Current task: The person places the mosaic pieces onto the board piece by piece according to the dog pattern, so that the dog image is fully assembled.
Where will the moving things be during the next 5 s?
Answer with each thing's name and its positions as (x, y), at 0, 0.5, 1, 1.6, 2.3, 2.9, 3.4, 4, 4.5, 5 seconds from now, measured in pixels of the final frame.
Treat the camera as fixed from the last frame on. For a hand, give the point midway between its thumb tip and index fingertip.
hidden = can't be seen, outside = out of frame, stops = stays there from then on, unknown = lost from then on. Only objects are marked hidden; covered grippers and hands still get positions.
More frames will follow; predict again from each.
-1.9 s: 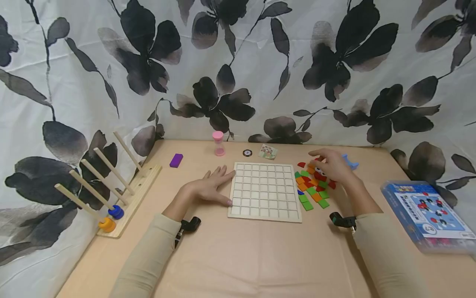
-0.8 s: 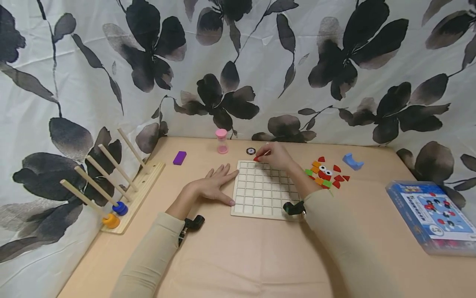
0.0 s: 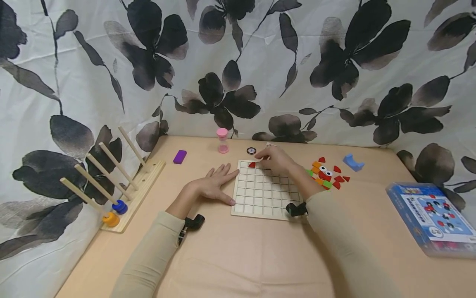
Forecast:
orange square mosaic piece: (316, 164) (316, 164) (316, 165) (315, 165) (261, 161) stops
red quarter-circle mosaic piece: (322, 160) (322, 160) (322, 160) (322, 160) (322, 160) (322, 160) (321, 158) (320, 157) (321, 162) (310, 155)
right hand: (257, 160) (311, 154) (316, 163) (313, 162) (259, 159) (258, 162) (296, 147) (319, 157) (322, 161) (309, 153)

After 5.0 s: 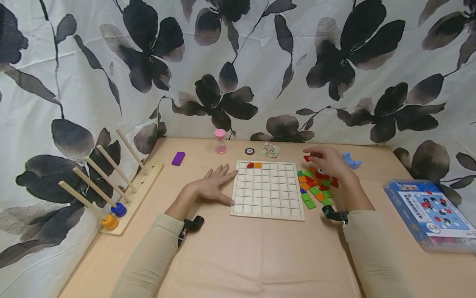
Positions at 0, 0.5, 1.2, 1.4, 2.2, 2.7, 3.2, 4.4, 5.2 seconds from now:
red quarter-circle mosaic piece: (307, 158) (267, 161) (265, 166) stops
red quarter-circle mosaic piece: (337, 179) (337, 179) (337, 179) (337, 179) (337, 179) (337, 178) (307, 158) (242, 172) (242, 176)
right hand: (306, 156) (266, 161) (263, 166) (268, 162) (337, 167) (337, 177) (304, 157) (241, 170) (306, 161)

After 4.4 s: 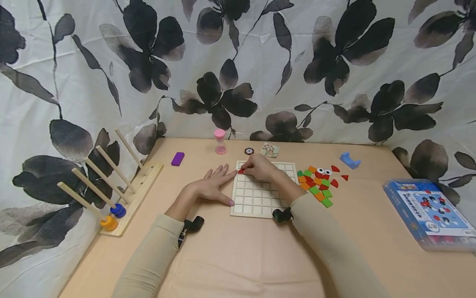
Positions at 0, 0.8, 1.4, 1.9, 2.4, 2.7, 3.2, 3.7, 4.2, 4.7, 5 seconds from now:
white eye mosaic piece: (321, 171) (320, 172) (320, 174) (312, 166) (263, 169) (252, 174) stops
right hand: (241, 170) (306, 160) (319, 174) (312, 164) (262, 166) (251, 171) (247, 174) (258, 170) (310, 161) (344, 180) (345, 181)

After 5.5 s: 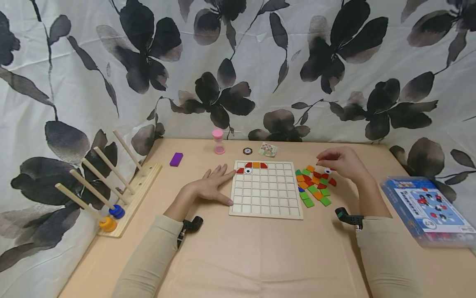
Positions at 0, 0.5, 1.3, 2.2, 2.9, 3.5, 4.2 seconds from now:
red triangle mosaic piece: (318, 163) (263, 165) (256, 173) stops
white eye mosaic piece: (327, 171) (327, 171) (327, 171) hidden (327, 170) (300, 158) (263, 168)
right hand: (318, 160) (264, 164) (254, 173) (304, 155) (327, 170) (300, 156) (262, 166)

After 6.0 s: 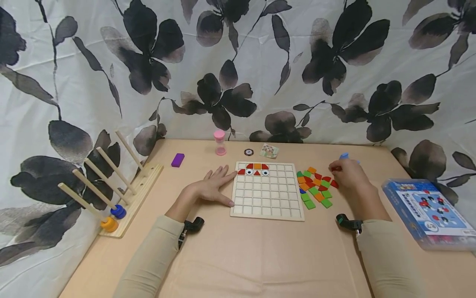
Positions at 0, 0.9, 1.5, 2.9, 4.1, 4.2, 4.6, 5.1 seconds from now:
red quarter-circle mosaic piece: (332, 168) (285, 161) (272, 172) stops
green square mosaic piece: (310, 204) (310, 204) hidden (306, 207) (241, 176) (239, 178) stops
right hand: (331, 170) (284, 159) (270, 171) (307, 209) (242, 175) (239, 175) (236, 177) (245, 172)

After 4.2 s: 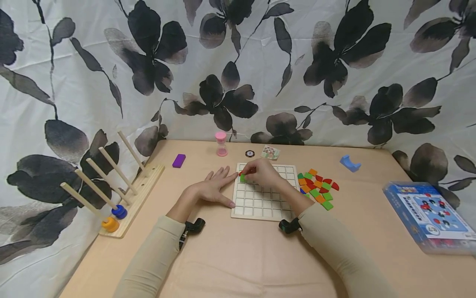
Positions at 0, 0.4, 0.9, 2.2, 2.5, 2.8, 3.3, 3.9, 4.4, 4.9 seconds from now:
red quarter-circle mosaic piece: (319, 178) (319, 178) (319, 178) (317, 175) (311, 169) (283, 168) (254, 177) (250, 180) stops
right hand: (243, 176) (240, 178) (249, 173) (316, 176) (309, 167) (284, 166) (253, 176) (249, 180) (267, 171) (306, 164)

